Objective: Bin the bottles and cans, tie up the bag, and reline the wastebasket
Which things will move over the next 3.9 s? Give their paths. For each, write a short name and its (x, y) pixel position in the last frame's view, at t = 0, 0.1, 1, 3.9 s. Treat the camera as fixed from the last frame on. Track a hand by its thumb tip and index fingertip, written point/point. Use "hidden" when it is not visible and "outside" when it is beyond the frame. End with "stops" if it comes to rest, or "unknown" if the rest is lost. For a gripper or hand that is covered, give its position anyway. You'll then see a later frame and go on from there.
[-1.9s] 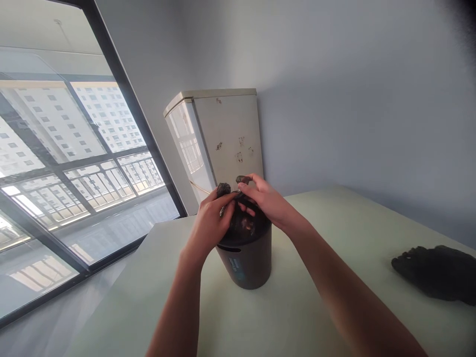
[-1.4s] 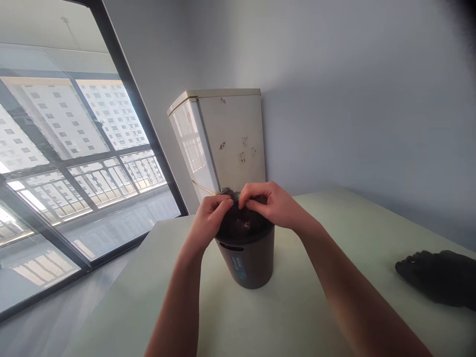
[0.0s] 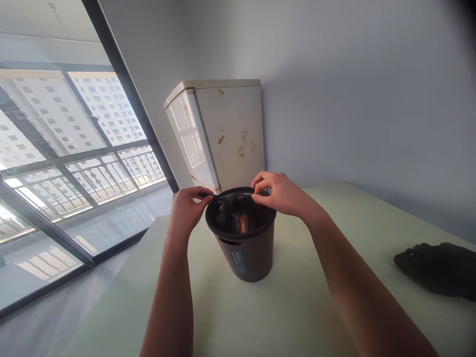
filled black trash bag: (239, 213) (240, 214) (240, 217) (388, 243)
left hand: (212, 197)/(214, 197) (210, 199)/(213, 198) (237, 200)/(237, 193) (219, 197)/(227, 195)
right hand: (254, 197)/(263, 204) (255, 201)/(267, 207) (237, 197)/(233, 200) (415, 191)/(415, 192)

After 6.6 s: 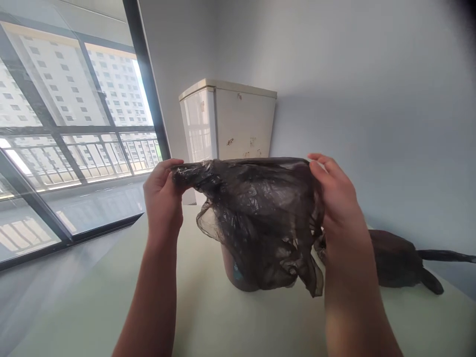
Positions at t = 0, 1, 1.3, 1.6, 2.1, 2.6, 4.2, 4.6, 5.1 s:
empty black bin liner: (257, 216) (271, 219) (281, 208) (278, 202) (261, 195) (276, 192) (235, 238) (227, 252) (269, 225)
left hand: (184, 169)/(185, 164) (253, 213)/(234, 170) (254, 210)/(243, 177) (244, 200)/(239, 179) (223, 177)/(220, 192) (248, 196)/(226, 165) (200, 169)/(194, 170) (196, 168)/(188, 167) (217, 175)/(225, 175)
right hand: (309, 162)/(310, 158) (301, 164)/(302, 178) (324, 160)/(309, 148) (328, 165)/(311, 129) (297, 183)/(316, 158) (307, 169)/(312, 172) unknown

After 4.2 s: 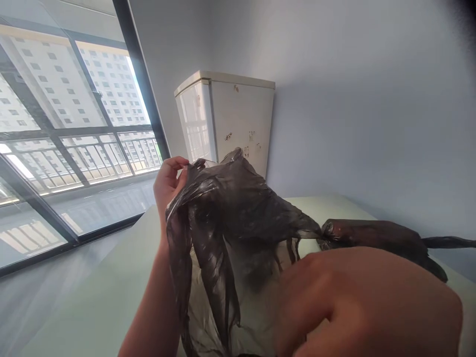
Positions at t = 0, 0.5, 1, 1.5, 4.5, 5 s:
empty black bin liner: (234, 233) (226, 248) (269, 219) (271, 220) (234, 217) (256, 212)
left hand: (195, 164)/(189, 165) (191, 163)/(183, 163) (213, 169)/(222, 169) (211, 172)/(211, 159) (145, 160)/(174, 162) (197, 178)/(200, 168)

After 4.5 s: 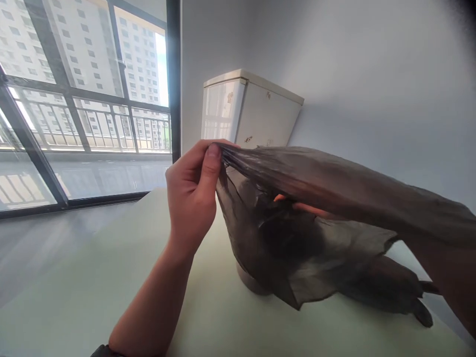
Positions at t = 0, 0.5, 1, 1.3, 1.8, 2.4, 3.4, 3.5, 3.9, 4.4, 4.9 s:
dark plastic wastebasket: (255, 276) (255, 276) (255, 276) (255, 276) (255, 276) (255, 276) (255, 276) (255, 276) (273, 255) (292, 222) (330, 223)
empty black bin liner: (301, 223) (288, 222) (281, 221) (272, 216) (272, 223) (268, 228) (278, 231) (278, 229) (276, 226) (293, 199) (337, 202)
left hand: (221, 147)/(238, 155) (230, 173)/(234, 164) (263, 208)/(266, 195) (239, 202)/(251, 206) (252, 207)/(257, 197) (260, 251)/(257, 259) (242, 256)/(252, 256) unknown

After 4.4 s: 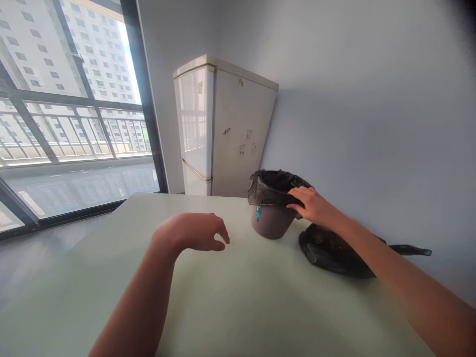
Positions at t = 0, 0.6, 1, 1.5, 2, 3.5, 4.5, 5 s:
dark plastic wastebasket: (274, 210) (312, 205) (317, 205) stops
filled black trash bag: (336, 252) (336, 252) (336, 252) (282, 238) (249, 230) (240, 236) (238, 240) (236, 239)
empty black bin liner: (277, 186) (318, 184) (329, 190) stops
left hand: (222, 247)/(229, 243) (222, 248)/(230, 242) (224, 246)/(232, 239) (228, 234)/(223, 244) (229, 245)/(228, 251) (217, 241)/(222, 241) (203, 225)/(205, 229) (198, 224)/(199, 225)
right hand: (287, 204)/(289, 202) (319, 194)/(321, 192) (392, 194)/(390, 190) unknown

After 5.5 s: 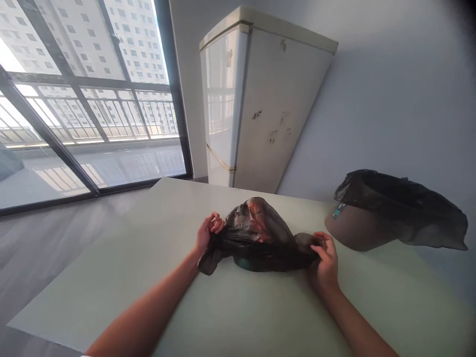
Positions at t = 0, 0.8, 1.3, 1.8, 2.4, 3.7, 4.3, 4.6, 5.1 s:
filled black trash bag: (259, 238) (261, 245) (256, 249) (259, 247) (262, 245) (255, 247) stops
clear bottle with teal cap: hidden (241, 259) (236, 253) (237, 255) (243, 243) (180, 200) (175, 195) stops
orange soda can: hidden hidden (257, 259) (257, 259) (257, 259) (268, 257) (276, 260) (291, 266) (288, 253)
left hand: (215, 214)/(218, 222) (242, 250)/(243, 240) (222, 228)/(227, 232) (226, 246)/(244, 244) (236, 248)/(244, 230) (188, 205)/(172, 192) (187, 210)/(176, 205) (187, 209)/(176, 202) (187, 208)/(173, 199)
right hand: (314, 244)/(317, 236) (273, 282)/(259, 282) (270, 293)/(266, 291) (274, 272)/(268, 271) (274, 267)/(268, 261) (276, 265)/(268, 247) (277, 271)/(285, 246) (297, 279)/(300, 252) (292, 268)/(295, 242)

